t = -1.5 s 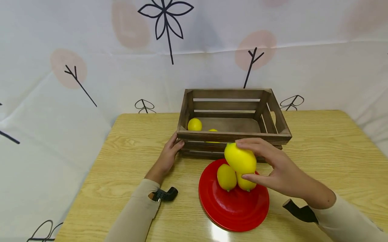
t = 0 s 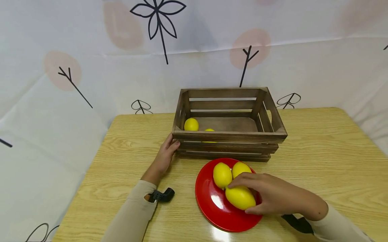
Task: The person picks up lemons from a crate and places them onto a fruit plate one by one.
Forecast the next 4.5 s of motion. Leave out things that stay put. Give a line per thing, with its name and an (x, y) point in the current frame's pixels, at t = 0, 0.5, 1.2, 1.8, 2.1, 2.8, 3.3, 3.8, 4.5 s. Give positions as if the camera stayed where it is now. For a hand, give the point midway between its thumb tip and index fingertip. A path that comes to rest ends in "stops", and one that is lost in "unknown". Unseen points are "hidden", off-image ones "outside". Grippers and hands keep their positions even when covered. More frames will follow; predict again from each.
right hand: (242, 203) (242, 202) (241, 202) (244, 194) (248, 179) (236, 121) (222, 103) (208, 105) (198, 119)

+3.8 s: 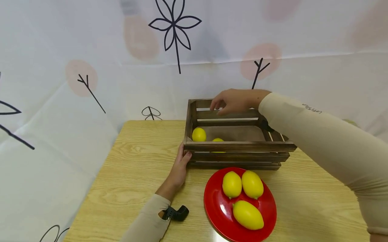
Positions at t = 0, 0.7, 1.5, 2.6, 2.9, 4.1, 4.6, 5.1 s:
yellow lemon: (199, 135) (199, 135) (198, 135) (204, 133) (207, 127) (224, 123) (226, 141) (222, 162)
right hand: (219, 114) (208, 127) (204, 135) (208, 138) (211, 134) (224, 127) (228, 146) (223, 167)

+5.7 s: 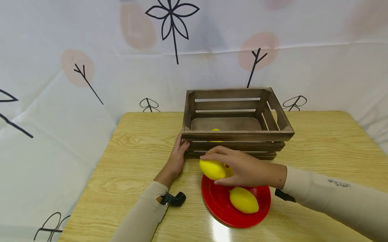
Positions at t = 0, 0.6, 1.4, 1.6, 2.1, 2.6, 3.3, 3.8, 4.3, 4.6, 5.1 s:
yellow lemon: (213, 168) (212, 173) (212, 178) (212, 178) (217, 189) stops
right hand: (213, 172) (212, 176) (212, 180) (212, 180) (214, 181) (217, 152) (216, 118) (216, 121) (219, 129) (218, 131) (220, 133)

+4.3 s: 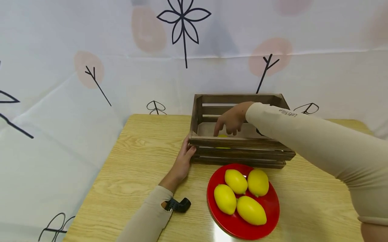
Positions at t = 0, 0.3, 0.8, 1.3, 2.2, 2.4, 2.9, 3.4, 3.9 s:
yellow lemon: (222, 138) (222, 138) (224, 135) (225, 132) (233, 119) (236, 115) (245, 128) (255, 166) (269, 194)
right hand: (227, 135) (226, 137) (228, 139) (230, 140) (232, 124) (232, 118) (242, 126) (251, 162) (265, 192)

